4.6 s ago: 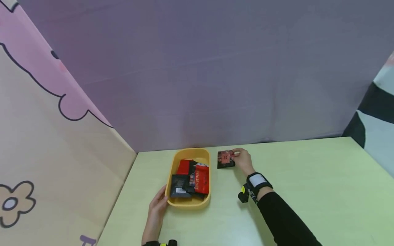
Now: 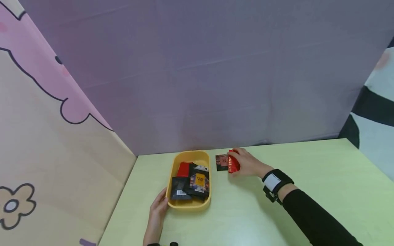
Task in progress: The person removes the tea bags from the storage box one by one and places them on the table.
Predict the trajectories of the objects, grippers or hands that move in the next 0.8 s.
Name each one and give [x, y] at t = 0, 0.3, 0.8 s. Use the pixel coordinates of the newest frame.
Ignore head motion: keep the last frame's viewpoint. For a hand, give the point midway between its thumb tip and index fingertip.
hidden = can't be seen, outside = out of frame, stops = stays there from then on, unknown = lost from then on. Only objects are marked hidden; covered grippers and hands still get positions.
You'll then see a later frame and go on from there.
red tea bag: [234, 162] [245, 165] [246, 165]
right hand: [229, 164] [240, 165] [243, 166]

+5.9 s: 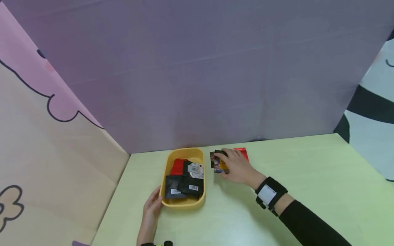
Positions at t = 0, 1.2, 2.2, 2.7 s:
black tea bag with yellow label: [222, 163] [250, 157] [263, 156] [260, 157]
right hand: [218, 164] [247, 160] [262, 157] [256, 153]

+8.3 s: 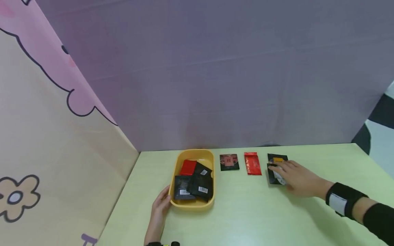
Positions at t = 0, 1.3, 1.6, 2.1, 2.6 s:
black tea bag with white floral print: [277, 174] [300, 162] stops
right hand: [279, 176] [300, 163] [300, 165] [296, 158] [266, 158]

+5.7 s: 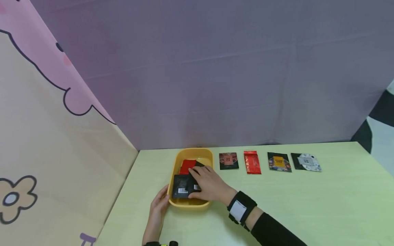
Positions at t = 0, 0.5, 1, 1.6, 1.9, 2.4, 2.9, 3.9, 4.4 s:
black tea bag with barcode: [195, 182] [192, 181] [204, 179] [227, 179] [230, 182] [229, 185] [228, 188] [227, 189] [231, 192]
right hand: [190, 183] [186, 183] [199, 181] [221, 179] [224, 182] [223, 187] [221, 191] [221, 190] [218, 175]

